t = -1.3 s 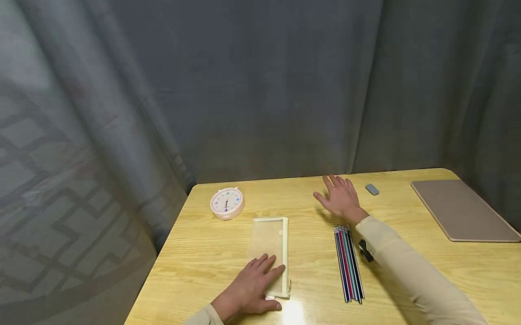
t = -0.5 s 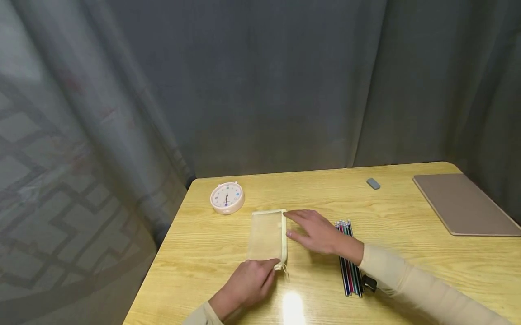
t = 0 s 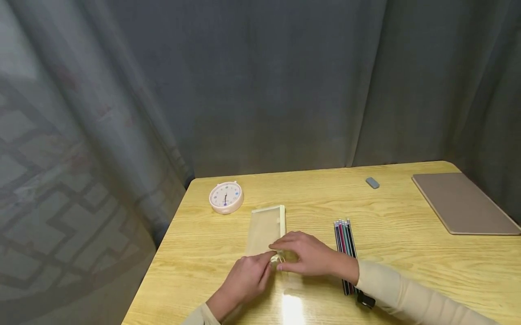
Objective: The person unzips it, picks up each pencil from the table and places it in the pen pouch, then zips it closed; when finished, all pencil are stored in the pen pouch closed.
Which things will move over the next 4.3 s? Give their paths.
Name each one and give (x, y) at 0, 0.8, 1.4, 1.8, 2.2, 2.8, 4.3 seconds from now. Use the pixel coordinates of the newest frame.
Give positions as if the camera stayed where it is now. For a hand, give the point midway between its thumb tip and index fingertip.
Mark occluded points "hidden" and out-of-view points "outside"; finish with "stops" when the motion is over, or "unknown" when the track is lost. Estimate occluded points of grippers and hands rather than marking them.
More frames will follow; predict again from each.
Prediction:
translucent cream zip pen pouch: (267, 234) (274, 234) (270, 231) (278, 231) (282, 233) (282, 236) (287, 242)
left hand: (275, 262) (274, 261) (272, 258) (272, 260) (272, 263) (270, 267) (294, 232)
right hand: (275, 259) (282, 259) (287, 248) (300, 230) (308, 219) (310, 213) (307, 208)

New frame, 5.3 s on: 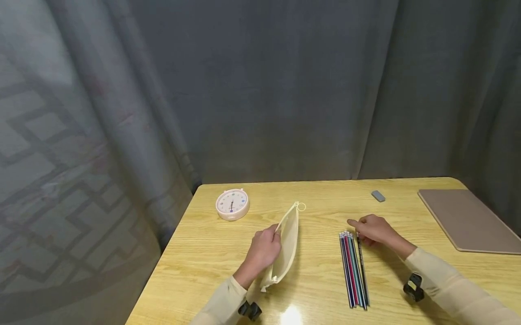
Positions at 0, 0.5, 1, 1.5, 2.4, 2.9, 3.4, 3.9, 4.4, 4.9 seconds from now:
black striped pencil: (363, 269) (368, 270) (378, 271) (366, 260) (313, 238) (294, 232) (291, 232) (286, 234) stops
right hand: (359, 232) (364, 241) (368, 245) (363, 232) (314, 208) (302, 203) (301, 205) (298, 215) (302, 213) (302, 210)

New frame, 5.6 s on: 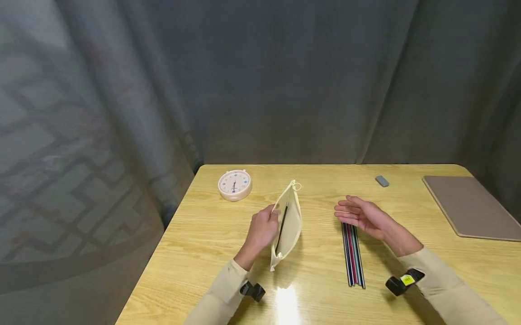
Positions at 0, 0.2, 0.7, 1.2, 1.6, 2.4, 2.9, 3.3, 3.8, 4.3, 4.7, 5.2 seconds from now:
dark striped pencil: (359, 253) (359, 253) (359, 253) (362, 253) (370, 255) (341, 233) (321, 221) (313, 216) (306, 211) (299, 217) (294, 219) (291, 220)
right hand: (347, 200) (362, 212) (361, 223) (362, 228) (364, 228) (348, 204) (329, 191) (324, 186) (322, 184) (312, 189) (306, 193) (301, 195)

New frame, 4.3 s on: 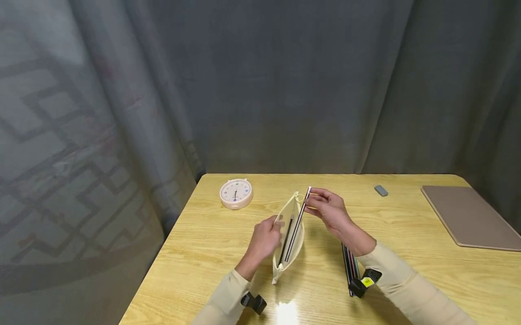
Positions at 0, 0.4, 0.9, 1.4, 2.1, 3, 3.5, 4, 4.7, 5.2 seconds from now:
dark striped pencil: (298, 225) (294, 227) (291, 227) (288, 233) (287, 237) stops
teal pencil: (355, 259) (355, 259) (355, 259) (355, 259) (355, 259) (355, 259) (355, 259) (356, 260) (362, 263) (355, 247)
right hand: (312, 197) (305, 200) (301, 203) (299, 205) (331, 195) (366, 220) (363, 226) (357, 236) (356, 238) (359, 222)

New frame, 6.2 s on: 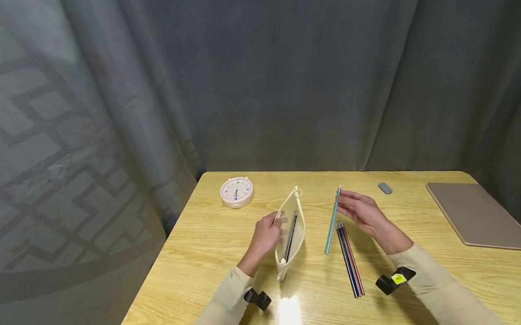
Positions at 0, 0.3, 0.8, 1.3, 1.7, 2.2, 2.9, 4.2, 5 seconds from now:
teal pencil: (333, 221) (325, 212) (317, 207) (299, 222) (297, 227) (295, 228) (294, 235) stops
right hand: (342, 196) (340, 189) (333, 185) (312, 198) (306, 205) (303, 209) (333, 192) (352, 232) (351, 235)

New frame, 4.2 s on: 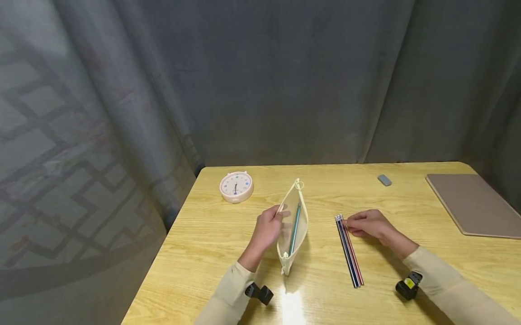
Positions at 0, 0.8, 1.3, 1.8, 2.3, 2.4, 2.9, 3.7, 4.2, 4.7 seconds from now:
red striped pencil: (353, 250) (360, 253) (366, 254) (363, 237) (344, 226) (339, 223) (316, 218) (298, 214) (300, 218) (298, 228)
right hand: (352, 225) (351, 228) (351, 229) (358, 213) (345, 201) (341, 199) (320, 190) (306, 188) (308, 193) (311, 187)

